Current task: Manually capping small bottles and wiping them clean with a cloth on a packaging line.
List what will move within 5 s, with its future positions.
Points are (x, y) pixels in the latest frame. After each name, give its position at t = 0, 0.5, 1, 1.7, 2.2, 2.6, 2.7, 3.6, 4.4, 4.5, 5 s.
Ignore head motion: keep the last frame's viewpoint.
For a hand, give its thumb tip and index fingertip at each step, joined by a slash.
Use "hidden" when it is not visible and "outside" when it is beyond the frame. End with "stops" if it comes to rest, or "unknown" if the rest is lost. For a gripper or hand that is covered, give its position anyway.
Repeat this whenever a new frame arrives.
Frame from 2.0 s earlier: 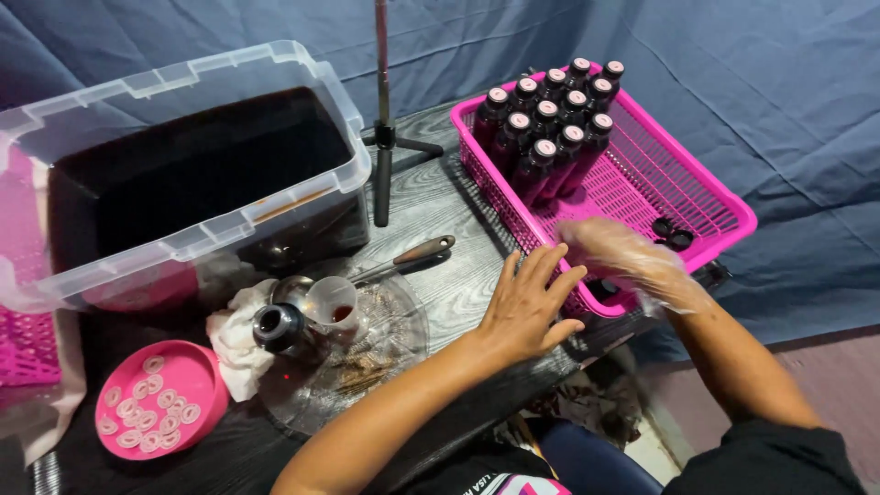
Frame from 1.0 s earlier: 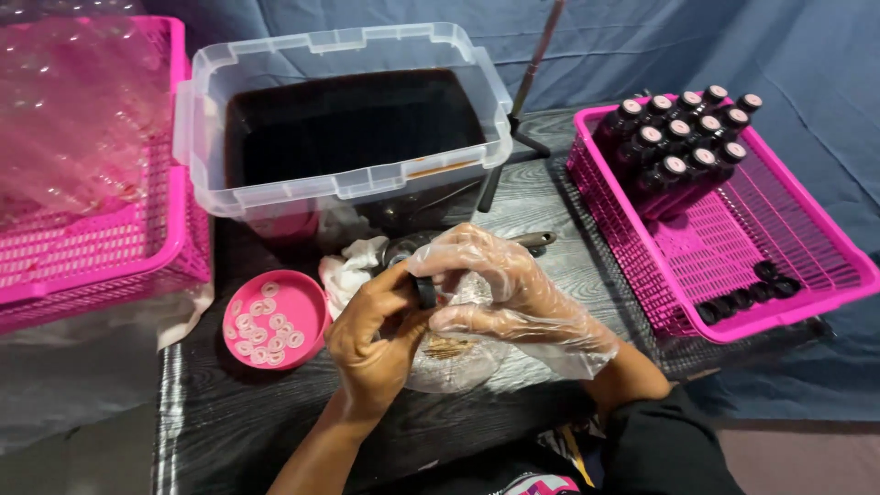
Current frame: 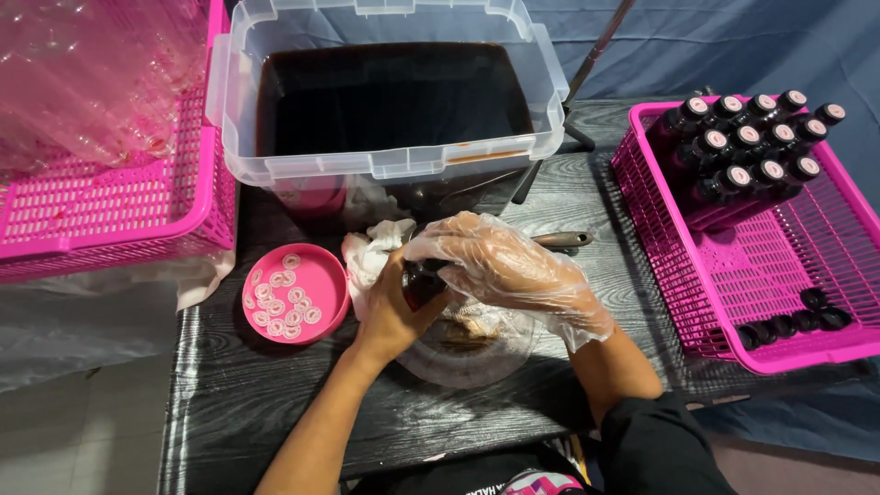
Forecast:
white wiping cloth: (375, 249) (375, 249) (375, 249) (375, 249) (375, 249) (375, 249) (375, 249) (373, 242) (465, 250) (486, 235) (442, 211)
left hand: (458, 292)/(421, 238) (454, 297)/(418, 254) (452, 297)/(420, 249) (454, 299)/(420, 250) (464, 298)/(424, 238) (460, 312)/(421, 245) (433, 300)/(404, 233) (334, 239)/(337, 229) (393, 275)/(367, 206) (436, 296)/(387, 219) (462, 302)/(425, 259)
right hand: (431, 275)/(405, 246) (426, 280)/(408, 237) (412, 284)/(419, 235) (422, 284)/(405, 243) (418, 272)/(404, 237) (417, 276)/(406, 234) (431, 264)/(417, 224) (442, 239)/(457, 198) (508, 231)/(461, 222) (524, 209)/(486, 205) (482, 220)/(453, 203)

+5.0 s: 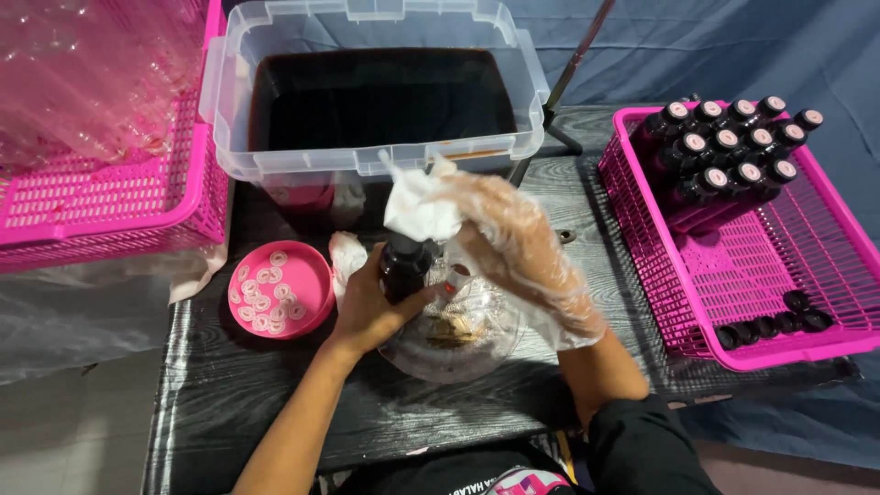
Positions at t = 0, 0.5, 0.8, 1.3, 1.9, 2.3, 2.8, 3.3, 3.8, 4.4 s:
small bottle of dark red liquid: (404, 274) (467, 360) (460, 306) (469, 301) (486, 332) (484, 257) (483, 294) (490, 248) (346, 186) (371, 270)
black screw cap: (404, 246) (433, 251) (453, 254) (492, 260) (499, 234) (505, 211) (513, 247) (511, 202) (311, 140) (339, 295)
white wiping cloth: (421, 205) (454, 290) (481, 250) (477, 221) (530, 254) (518, 155) (517, 185) (508, 147) (391, 223) (387, 185)
left hand: (445, 296)/(411, 255) (464, 356)/(505, 353) (485, 319)/(476, 279) (485, 337)/(484, 267) (471, 371)/(519, 323) (482, 311)/(489, 271) (437, 304)/(500, 265) (470, 287)/(483, 235) (358, 257)/(385, 216) (412, 338)/(403, 242)
right hand: (459, 214)/(432, 198) (400, 330)/(388, 295) (513, 237)/(478, 251) (523, 225)/(487, 220) (509, 281)/(509, 238) (522, 255)/(500, 178) (485, 312)/(462, 208) (482, 253)/(491, 177) (429, 225)/(429, 207) (416, 276)/(378, 248)

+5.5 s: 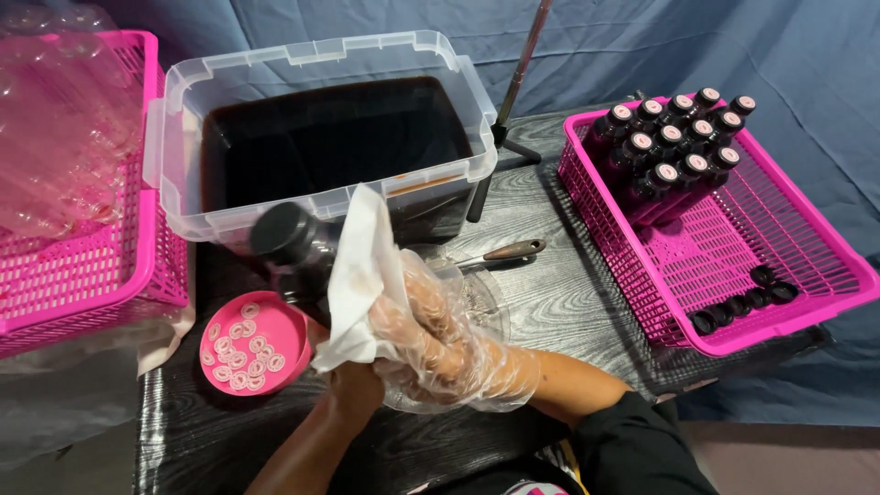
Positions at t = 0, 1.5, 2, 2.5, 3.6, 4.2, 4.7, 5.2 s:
small bottle of dark red liquid: (314, 272) (455, 317) (458, 364) (300, 272) (318, 357) (342, 328) (400, 331) (253, 326)
black screw cap: (280, 232) hidden hidden (239, 225) (285, 442) (294, 334) (404, 299) (157, 301)
white wiping cloth: (360, 282) (487, 263) (472, 282) (348, 368) (367, 271) (380, 287) (437, 352) (318, 385)
left hand: (362, 324)/(354, 319) (492, 358)/(441, 265) (456, 357)/(476, 283) (258, 353)/(355, 274) (381, 389)/(270, 334) (340, 349)/(376, 312) (421, 383)/(409, 282) (241, 405)/(289, 283)
right hand: (384, 294)/(381, 264) (516, 286)/(474, 242) (495, 274)/(473, 240) (267, 338)/(349, 333) (372, 314)/(334, 264) (390, 366)/(387, 268) (434, 314)/(438, 264) (281, 396)/(315, 373)

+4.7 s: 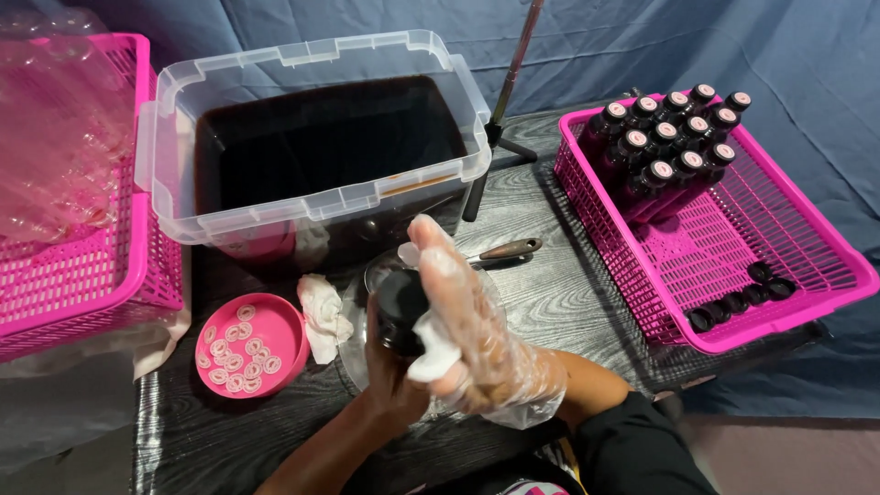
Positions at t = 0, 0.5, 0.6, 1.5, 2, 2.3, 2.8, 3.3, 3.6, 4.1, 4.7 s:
small bottle of dark red liquid: (397, 327) (250, 323) (230, 322) (252, 374) (236, 365) (207, 361) (238, 335) (260, 332) (307, 306) (334, 347) (309, 399)
black screw cap: (401, 296) (152, 299) (116, 292) (117, 425) (74, 385) (25, 389) (75, 324) (125, 306) (229, 266) (248, 320) (228, 464)
white wiping cloth: (435, 348) (316, 383) (310, 382) (347, 307) (393, 370) (393, 383) (372, 344) (370, 323) (392, 315) (379, 314) (421, 399)
left hand: (419, 378)/(407, 279) (238, 401)/(286, 280) (198, 403)/(260, 276) (291, 446)/(231, 311) (213, 455)/(227, 302) (189, 451)/(195, 299) (192, 417)/(245, 279) (218, 404)/(269, 274) (289, 367)/(370, 282) (294, 420)/(351, 294) (353, 471)/(275, 336)
right hand: (431, 310)/(434, 260) (279, 393)/(313, 370) (325, 396)/(317, 393) (373, 336)/(335, 294) (375, 312)/(349, 311) (359, 358)/(351, 362) (352, 339)/(344, 342) (398, 337)/(364, 316) (397, 352)/(389, 327) (414, 324)/(370, 309) (366, 347)/(336, 327)

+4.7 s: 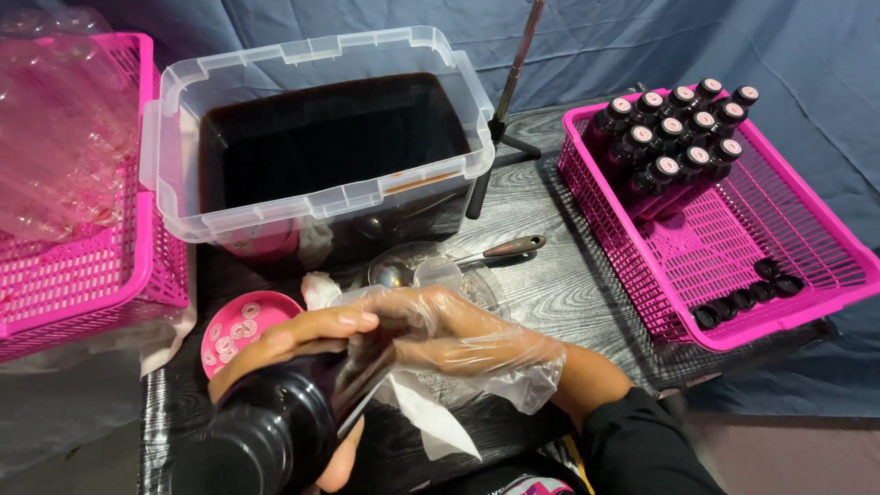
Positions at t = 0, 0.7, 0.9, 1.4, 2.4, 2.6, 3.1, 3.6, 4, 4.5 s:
small bottle of dark red liquid: (305, 399) (326, 321) (351, 315) (415, 317) (442, 322) (443, 324) (453, 382) (406, 330) (375, 310) (370, 306)
black screw cap: (224, 463) (263, 303) (305, 282) (419, 273) (460, 301) (463, 302) (489, 352) (403, 278) (357, 251) (342, 254)
white wiping cloth: (419, 399) (418, 366) (433, 351) (458, 262) (469, 391) (468, 394) (506, 426) (452, 332) (447, 319) (451, 248)
left hand: (350, 471)/(271, 336) (338, 381)/(352, 288) (353, 345)/(346, 336) (428, 349)/(417, 281) (478, 357)/(420, 274) (476, 364)/(426, 283) (438, 412)/(486, 328) (402, 373)/(413, 295) (379, 350)/(365, 262) (384, 356)/(355, 260)
right hand: (364, 347)/(334, 326) (395, 351)/(393, 329) (402, 325)/(406, 311) (474, 310)/(463, 283) (474, 307)/(442, 276) (482, 308)/(446, 274) (488, 343)/(425, 309) (458, 285)/(440, 261) (428, 286)/(438, 274) (502, 239)/(523, 211)

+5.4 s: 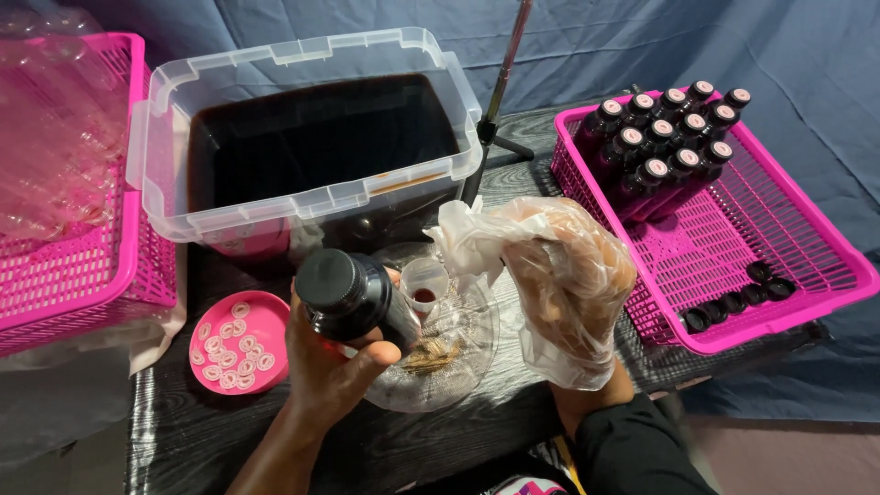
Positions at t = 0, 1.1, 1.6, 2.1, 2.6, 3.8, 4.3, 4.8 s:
black screw cap: (327, 279) (332, 268) (335, 283) (354, 292) (366, 295) (373, 301) stops
white wiping cloth: (465, 239) (471, 220) (502, 190) (503, 189) (483, 184) (484, 197) (484, 198) (475, 219)
left hand: (392, 355)/(362, 272) (398, 325)/(341, 268) (387, 321)/(338, 275) (398, 322)/(353, 281) (407, 323)/(367, 284) (406, 336)/(374, 284) stops
right hand: (515, 240)/(550, 220) (512, 198)/(522, 190) (515, 179)/(508, 183) (508, 175)/(506, 174) (484, 195)/(490, 193) (481, 207)/(487, 205) (472, 216)/(477, 215) (478, 211)/(477, 197)

